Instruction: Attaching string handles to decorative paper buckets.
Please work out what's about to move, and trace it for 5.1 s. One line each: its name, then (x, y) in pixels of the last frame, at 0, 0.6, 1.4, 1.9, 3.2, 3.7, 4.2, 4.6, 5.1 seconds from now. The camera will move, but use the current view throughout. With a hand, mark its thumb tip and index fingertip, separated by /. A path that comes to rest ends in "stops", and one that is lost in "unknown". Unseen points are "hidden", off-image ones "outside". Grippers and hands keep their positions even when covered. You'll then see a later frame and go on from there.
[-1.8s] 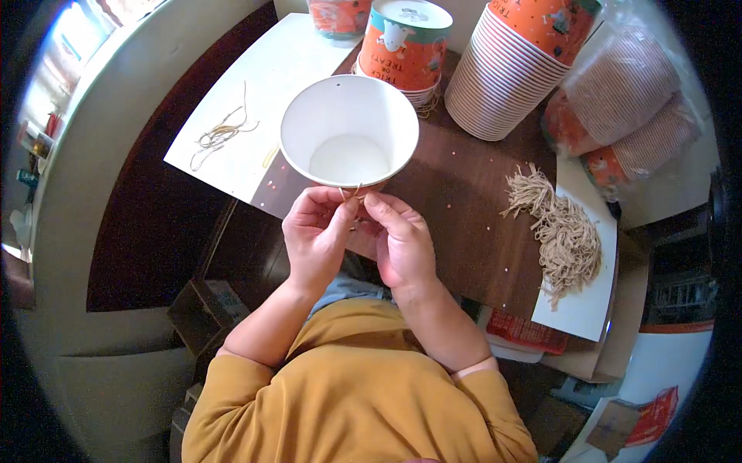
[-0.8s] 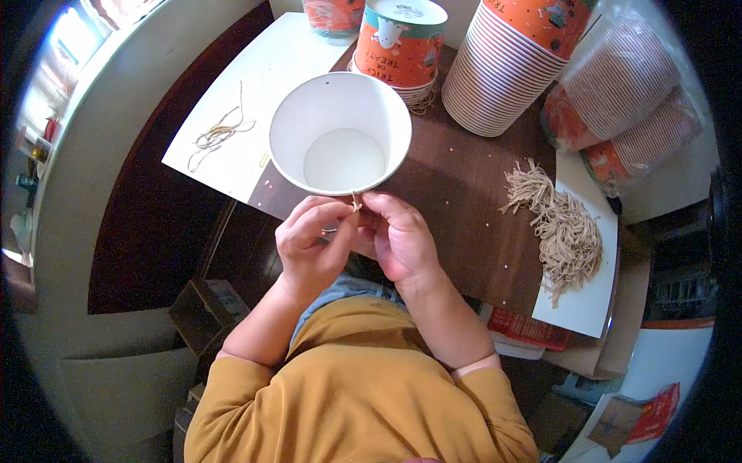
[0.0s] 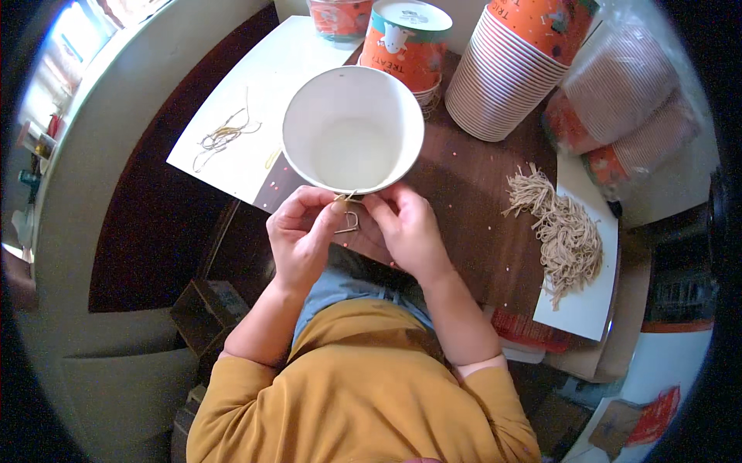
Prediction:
orange paper bucket with white interior: (352, 131) (340, 141) (365, 144) (452, 190) (451, 196) (462, 196) (448, 187) (448, 212) (435, 185)
piece of twine string: (345, 198) (324, 194) (325, 199) (492, 238) (434, 222) (443, 214) (428, 186) (388, 201) (395, 201)
left hand: (339, 204)/(337, 200) (318, 195)/(316, 200) (266, 185)/(271, 185) (268, 105)/(274, 107) (401, 148)/(410, 140) (404, 161)/(403, 158) (373, 183)/(381, 191) (386, 199)/(397, 197) (368, 189)/(380, 190)
right hand: (368, 198)/(367, 187) (327, 209)/(333, 200) (378, 209)/(379, 204) (519, 240)/(520, 223) (422, 154)/(428, 156) (421, 163)/(417, 160) (456, 185)/(456, 186) (388, 189)/(394, 181) (402, 213)/(405, 199)

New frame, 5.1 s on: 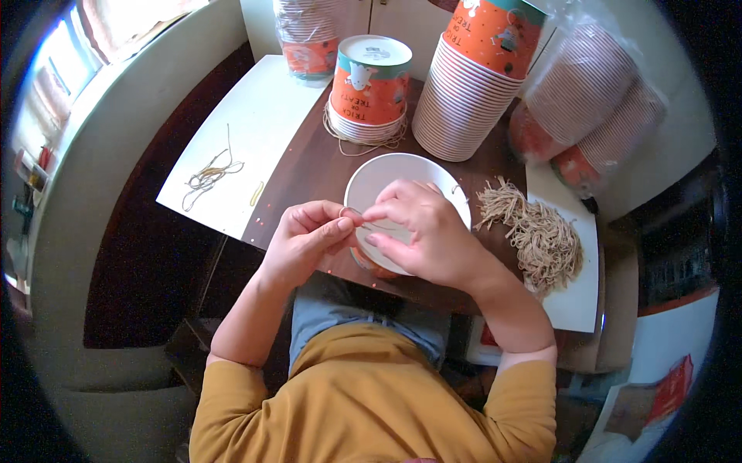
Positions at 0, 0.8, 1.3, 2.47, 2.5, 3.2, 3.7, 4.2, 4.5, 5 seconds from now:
orange paper bucket with white interior: (403, 208) (427, 199) (384, 188) (316, 175) (315, 176) (346, 175) (321, 174) (340, 167) (334, 179) (313, 191)
piece of twine string: (369, 227) (389, 239) (365, 240) (328, 216) (312, 197) (345, 215) (316, 201) (334, 173) (349, 189) (306, 196)
left hand: (344, 218)/(355, 218) (386, 250)/(386, 243) (351, 244)/(349, 237) (324, 240)/(323, 237) (324, 241)/(322, 235) (327, 244)/(327, 234) (321, 247)/(324, 245) (321, 235)/(324, 232) (320, 235)/(319, 231) (286, 264)/(298, 268)
right hand: (377, 237)/(377, 224) (411, 262)/(417, 257) (379, 252)/(381, 245) (348, 233)/(334, 228) (349, 233)/(335, 227) (348, 238)/(337, 237) (358, 226)/(341, 227) (343, 241)/(351, 217) (317, 242)/(328, 232) (363, 216)/(355, 187)

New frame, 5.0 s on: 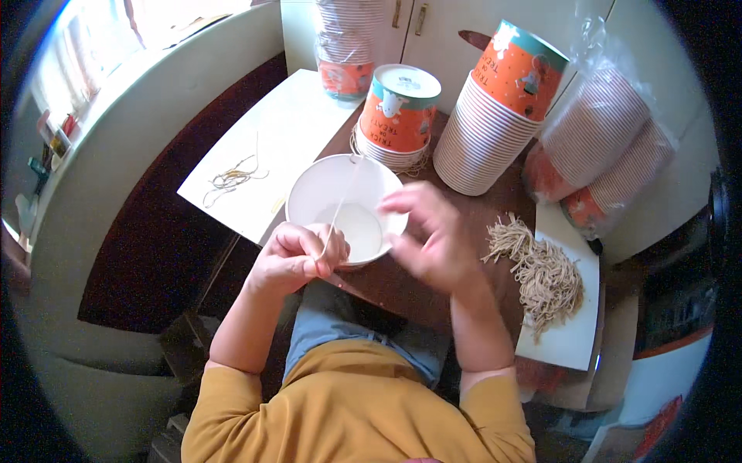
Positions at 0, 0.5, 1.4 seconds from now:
orange paper bucket with white interior: (344, 208) (370, 158) (400, 103)
piece of twine string: (337, 212) (346, 247) hidden
left hand: (309, 275)/(320, 280) (251, 187)/(273, 164) (398, 126)/(380, 82)
right hand: (386, 238)/(383, 209) (429, 159)/(428, 130) (431, 109)/(427, 118)

